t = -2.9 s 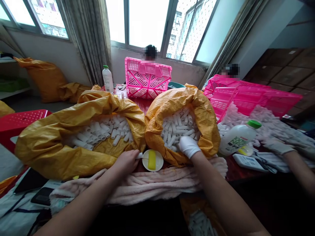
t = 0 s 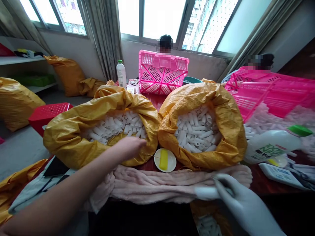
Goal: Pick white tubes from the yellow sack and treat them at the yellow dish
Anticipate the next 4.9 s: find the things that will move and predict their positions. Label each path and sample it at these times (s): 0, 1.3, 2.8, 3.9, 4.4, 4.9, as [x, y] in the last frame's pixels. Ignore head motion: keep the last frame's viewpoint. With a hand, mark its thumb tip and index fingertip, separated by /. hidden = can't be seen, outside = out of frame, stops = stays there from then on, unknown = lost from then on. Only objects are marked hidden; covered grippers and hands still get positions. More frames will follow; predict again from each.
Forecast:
short white tube: hidden [152, 152] [153, 152] [185, 185] hidden hidden
white tube: hidden [169, 150] [166, 153] [198, 185] hidden hidden
left hand: [143, 150]/[147, 147] [153, 154]/[150, 154] [155, 154]/[153, 154] [161, 170]/[163, 166] [134, 131]/[132, 128] [148, 148]/[146, 147]
right hand: [212, 184]/[209, 181] [173, 151]/[168, 148] [175, 156]/[174, 148] [204, 181]/[201, 174] [232, 190]/[228, 183] unknown

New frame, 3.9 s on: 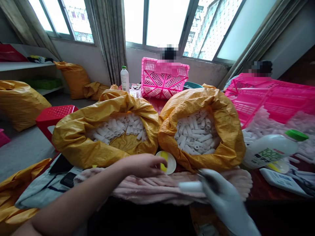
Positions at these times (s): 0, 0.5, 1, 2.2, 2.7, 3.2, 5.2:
short white tube: hidden hidden [148, 146] [154, 154] [152, 154] [155, 151] hidden
left hand: [160, 171]/[162, 167] [135, 134]/[133, 131] [148, 150]/[146, 149] [154, 158]/[151, 155] [154, 158]/[151, 155] [156, 154]/[156, 149] [154, 157]/[152, 157]
right hand: [202, 183]/[198, 176] [231, 195]/[227, 188] unknown

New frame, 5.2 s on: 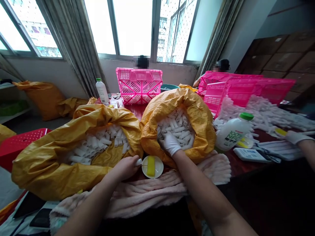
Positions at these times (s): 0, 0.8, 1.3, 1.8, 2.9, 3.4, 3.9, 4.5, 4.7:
white tube: hidden [163, 169] [166, 166] [163, 160] [152, 151] [153, 150] [150, 155] stops
right hand: [159, 137]/[163, 139] [160, 169]/[161, 169] [164, 167]/[161, 163] [163, 159]/[159, 161] [156, 152]/[150, 149] [157, 152]/[151, 148] [155, 156]/[150, 152] [155, 156]/[151, 153] [154, 158]/[150, 156]

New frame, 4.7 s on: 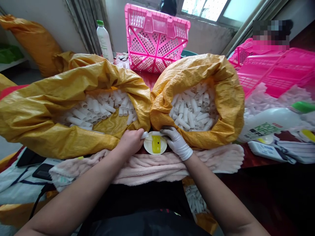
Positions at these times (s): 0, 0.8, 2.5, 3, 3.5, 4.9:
small black device with cable: [44, 171] [44, 171] hidden hidden hidden [52, 171]
right hand: [163, 136]/[159, 133] [167, 134]/[165, 128] [231, 216]/[234, 208] [206, 193]/[202, 176] [190, 203]/[181, 186] [148, 165]/[140, 161]

